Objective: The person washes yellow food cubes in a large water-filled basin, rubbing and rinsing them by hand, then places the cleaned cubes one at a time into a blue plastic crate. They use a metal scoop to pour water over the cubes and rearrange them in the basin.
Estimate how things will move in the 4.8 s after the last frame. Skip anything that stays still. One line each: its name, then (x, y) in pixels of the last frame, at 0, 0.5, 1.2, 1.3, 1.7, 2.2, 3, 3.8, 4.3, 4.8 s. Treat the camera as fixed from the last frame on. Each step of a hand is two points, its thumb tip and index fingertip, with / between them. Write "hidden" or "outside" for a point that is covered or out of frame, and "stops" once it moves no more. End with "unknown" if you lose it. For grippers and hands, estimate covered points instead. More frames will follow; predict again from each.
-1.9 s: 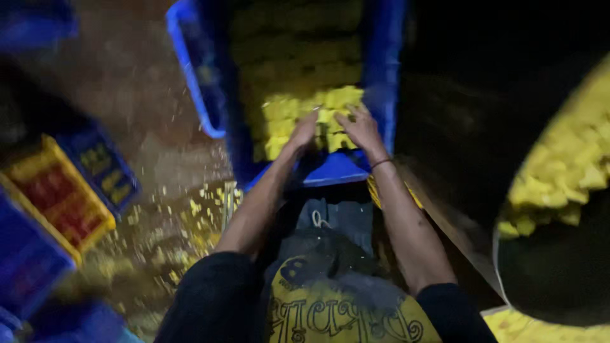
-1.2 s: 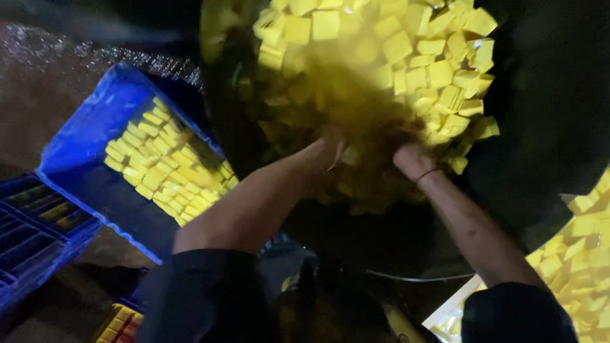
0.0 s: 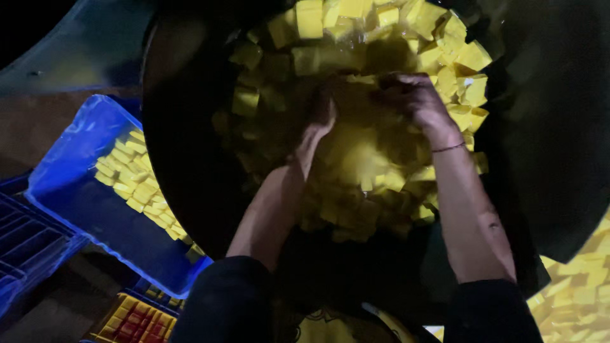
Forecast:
bunch of yellow food cubes: (360, 90) (362, 83) (286, 37) (287, 38) (149, 141) (192, 220) (194, 213) hidden hidden hidden
left hand: (331, 86)/(338, 62) (358, 80)/(359, 63) (246, 25)/(266, 7) (246, 27)/(265, 10) (104, 156)/(119, 125) (183, 193)/(195, 174) (186, 218)/(187, 209) (360, 159)/(368, 142) (337, 155)/(340, 145) (328, 77)/(323, 65)
right hand: (389, 89)/(384, 80) (359, 86)/(363, 72) (334, 129)/(342, 103) (321, 134)/(328, 113) (335, 144)/(335, 127) (168, 257)/(155, 228) (177, 232)/(178, 209) (379, 143)/(379, 127) (363, 112)/(363, 97) (350, 72)/(356, 59)

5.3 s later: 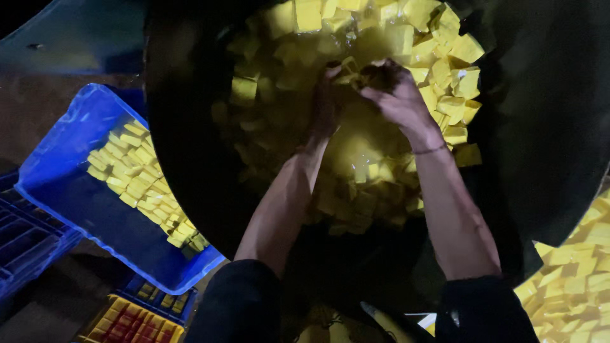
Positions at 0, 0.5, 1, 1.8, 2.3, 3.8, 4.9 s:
bunch of yellow food cubes: (353, 76) (324, 39) (261, 35) (172, 189) (189, 207) hidden hidden
left hand: (344, 70)/(344, 63) (291, 23)/(321, 10) (216, 26)/outside (163, 171)/(170, 139) (171, 198)/(197, 173) (327, 162)/(334, 149) (334, 95)/(327, 74)
right hand: (360, 93)/(359, 77) (375, 99)/(376, 82) (283, 78)/(293, 60) (158, 220)/(146, 194) (155, 225)/(162, 210) (350, 159)/(338, 144) (365, 79)/(358, 54)

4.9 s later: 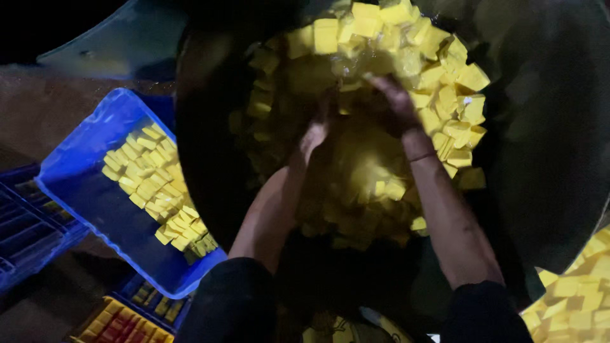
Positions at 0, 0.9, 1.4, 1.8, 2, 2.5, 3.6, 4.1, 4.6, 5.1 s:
yellow food cube: hidden (352, 11) (93, 225) hidden hidden hidden hidden hidden hidden hidden
bunch of yellow food cubes: hidden hidden hidden hidden hidden hidden hidden (357, 105) (374, 101) (358, 108)
left hand: (345, 110)/(339, 91) (345, 2)/outside (102, 221)/(93, 216) (105, 185)/(76, 187) (336, 169)/(341, 160) (347, 174)/(350, 169) (347, 112)/(345, 105) (346, 109)/(341, 102) (367, 104)/(359, 99) (358, 84)/(364, 83)
right hand: (375, 97)/(370, 73) (133, 166)/(93, 121) (151, 206)/(120, 185) (375, 188)/(387, 166) (411, 182)/(414, 165) (360, 188)/(361, 186) (391, 118)/(385, 105) (373, 124)/(370, 106) (394, 117)/(391, 96) (371, 108)/(377, 91)

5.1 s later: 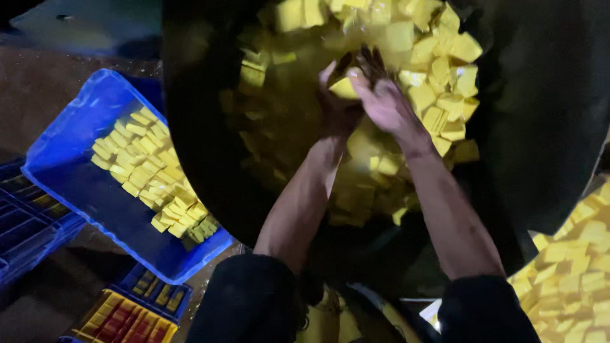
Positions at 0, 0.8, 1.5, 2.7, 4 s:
bunch of yellow food cubes: (347, 86) (230, 52) (185, 181) (219, 177) hidden
left hand: (346, 60)/(352, 60) (175, 52)/(189, 27) (174, 163)/(181, 133) (225, 180)/(213, 167) (331, 152)/(335, 141)
right hand: (360, 85)/(366, 67) (305, 109)/(300, 92) (180, 218)/(171, 187) (208, 182)/(214, 154) (358, 154)/(356, 152)

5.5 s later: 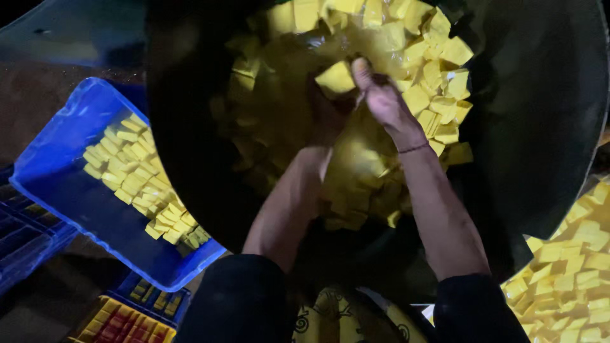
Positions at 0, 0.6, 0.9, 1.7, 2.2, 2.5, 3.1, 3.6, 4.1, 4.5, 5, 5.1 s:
bunch of yellow food cubes: (337, 79) (272, 29) (192, 83) (167, 202) (175, 180) (182, 199) hidden hidden hidden hidden hidden hidden
left hand: (344, 65)/(346, 61) (211, 19)/outside (143, 80)/(160, 53) (168, 180)/(184, 152) (172, 172)/(191, 159) (234, 200)/(222, 185) (174, 161)/(148, 149) (338, 139)/(346, 130) (352, 100)/(357, 90) (337, 104)/(338, 96) (346, 76)/(354, 72) (338, 67)/(349, 62)
right hand: (354, 75)/(351, 71) (319, 118)/(317, 105) (302, 126)/(296, 112) (146, 245)/(114, 200) (132, 187)/(139, 184) (146, 210)/(153, 182) (225, 261)/(213, 227) (362, 174)/(359, 166) (396, 68)/(395, 64) (380, 70)/(378, 62) (360, 94)/(364, 75) (368, 84)/(364, 76)

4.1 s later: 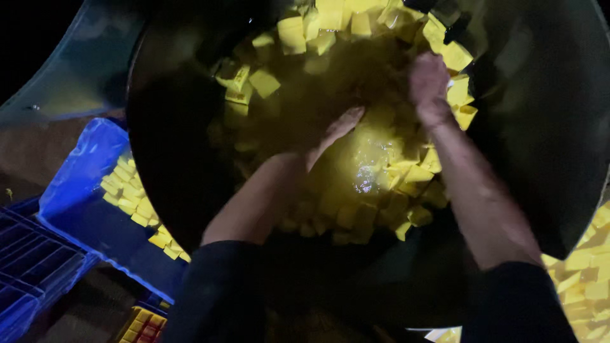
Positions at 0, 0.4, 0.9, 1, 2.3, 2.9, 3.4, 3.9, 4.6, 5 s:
bunch of yellow food cubes: hidden hidden (351, 94) (339, 94) (124, 185) (193, 239) (205, 177) (223, 181) hidden hidden
left hand: (352, 106)/(356, 95) (337, 110)/(338, 102) (342, 84)/(351, 79) (331, 76)/(343, 69) (90, 206)/(91, 152) (193, 209)/(201, 190) (230, 174)/(223, 164) (251, 198)/(230, 189) (357, 185)/(363, 176) (349, 185)/(349, 177)
right hand: (394, 69)/(394, 64) (378, 73)/(375, 65) (356, 103)/(358, 83) (364, 92)/(360, 83) (306, 162)/(296, 143) (181, 270)/(145, 239) (162, 198)/(178, 178) (201, 189)/(209, 167) (392, 184)/(385, 162) (387, 168)/(376, 153)

